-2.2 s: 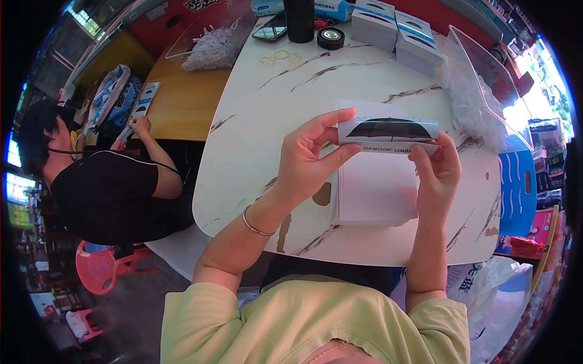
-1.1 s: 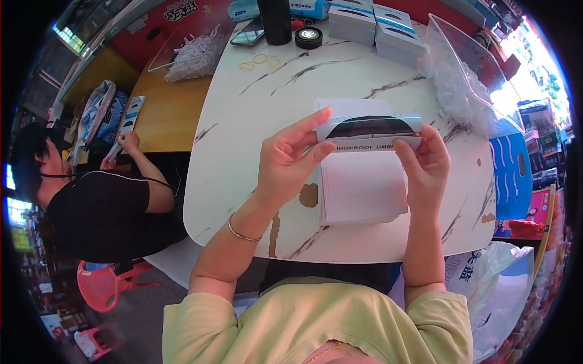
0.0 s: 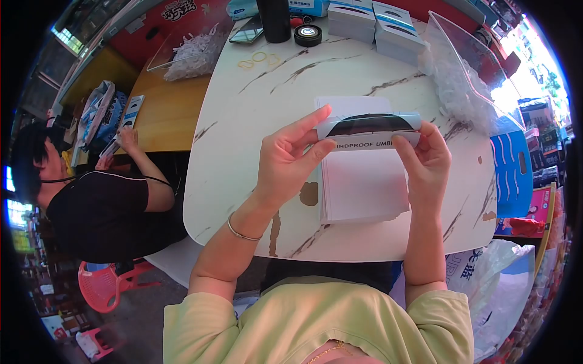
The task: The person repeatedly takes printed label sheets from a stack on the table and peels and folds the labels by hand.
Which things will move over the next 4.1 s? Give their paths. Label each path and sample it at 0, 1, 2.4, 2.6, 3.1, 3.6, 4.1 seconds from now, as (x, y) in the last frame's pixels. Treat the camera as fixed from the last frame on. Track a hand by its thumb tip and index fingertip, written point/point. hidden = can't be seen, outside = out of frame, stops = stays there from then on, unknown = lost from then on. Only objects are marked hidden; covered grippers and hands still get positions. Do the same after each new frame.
right hand: (396, 138)/(403, 124) (394, 138)/(400, 127) (395, 136)/(397, 127) (396, 137)/(397, 127) (396, 139)/(400, 131) (394, 138)/(398, 135) (391, 142)/(404, 150)

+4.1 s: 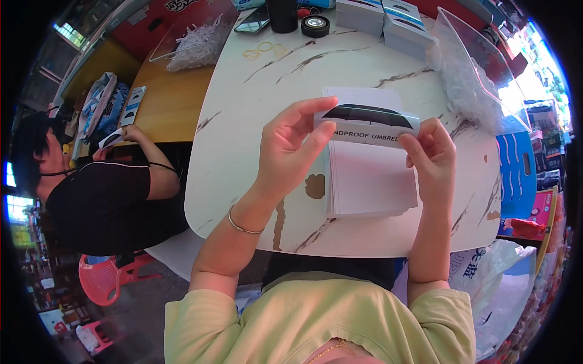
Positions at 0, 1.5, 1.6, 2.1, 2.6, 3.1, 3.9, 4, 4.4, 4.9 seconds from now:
printed umbrella label sheet: (368, 125) (386, 136) (384, 136) (478, 126) hidden hidden hidden hidden hidden hidden
printed umbrella label sheet: (370, 153) (370, 153) (370, 153) (370, 153) (370, 153) (370, 149) (383, 106) (373, 97) (330, 80) (339, 91)
left hand: (334, 131)/(333, 102) (357, 153)/(351, 118) (351, 148)/(348, 117) unknown
right hand: (402, 135)/(415, 144) (402, 134)/(418, 123) (422, 129)/(423, 126) (509, 167)/(508, 161) (546, 260)/(557, 236) (386, 216)/(381, 171) (426, 140)/(426, 126) (407, 147)/(399, 132) (344, 158)/(341, 148) (336, 166)/(336, 160)

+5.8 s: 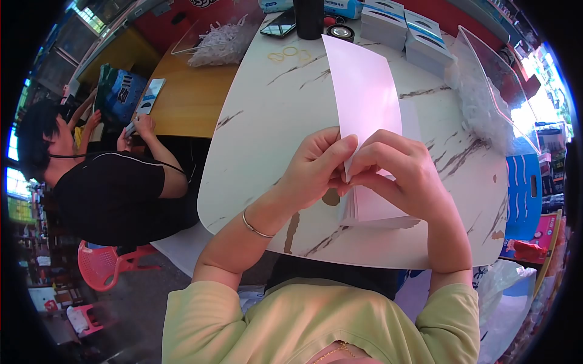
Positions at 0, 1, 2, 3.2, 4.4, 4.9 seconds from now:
printed umbrella label sheet: (366, 105) (364, 102) (398, 90) (384, 109) (379, 161) (376, 145)
left hand: (349, 133)/(357, 154) (347, 141)/(358, 159) (377, 113)/(382, 131) (338, 126)/(357, 128) (361, 167)/(370, 124) (353, 162)/(376, 128)
right hand: (360, 176)/(366, 172) (361, 180)/(365, 173) (404, 176)/(418, 170) (508, 83)/(519, 59) (401, 188)/(416, 175) (408, 158)/(426, 128)

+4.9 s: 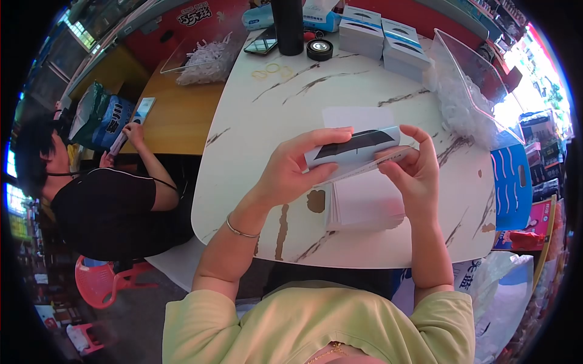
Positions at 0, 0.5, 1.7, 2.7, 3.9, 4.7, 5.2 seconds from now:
printed umbrella label sheet: (353, 152) (355, 151) (380, 142) stops
right hand: (383, 161)/(399, 132) (382, 160)/(390, 136) (402, 148)/(412, 130) (399, 149)/(411, 130) stops

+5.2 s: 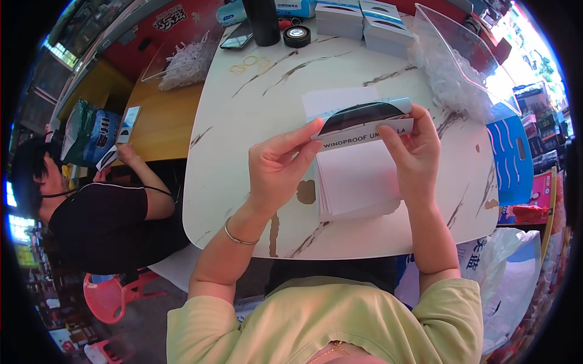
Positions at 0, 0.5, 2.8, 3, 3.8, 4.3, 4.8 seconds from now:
printed umbrella label sheet: (362, 123) (361, 124) (356, 129) (355, 129) (381, 164) (404, 226) (426, 233)
left hand: (318, 148)/(319, 119) (317, 147)/(317, 119) (310, 141)/(310, 115) (310, 142)/(310, 115) (329, 171)/(331, 132) (387, 241)/(390, 208) (400, 242)/(408, 219)
right hand: (381, 127)/(393, 107) (382, 128)/(392, 113) (383, 128)/(388, 126) (382, 127)/(390, 128) (416, 167)/(419, 166) (428, 232)/(442, 213) (454, 237)/(458, 225)

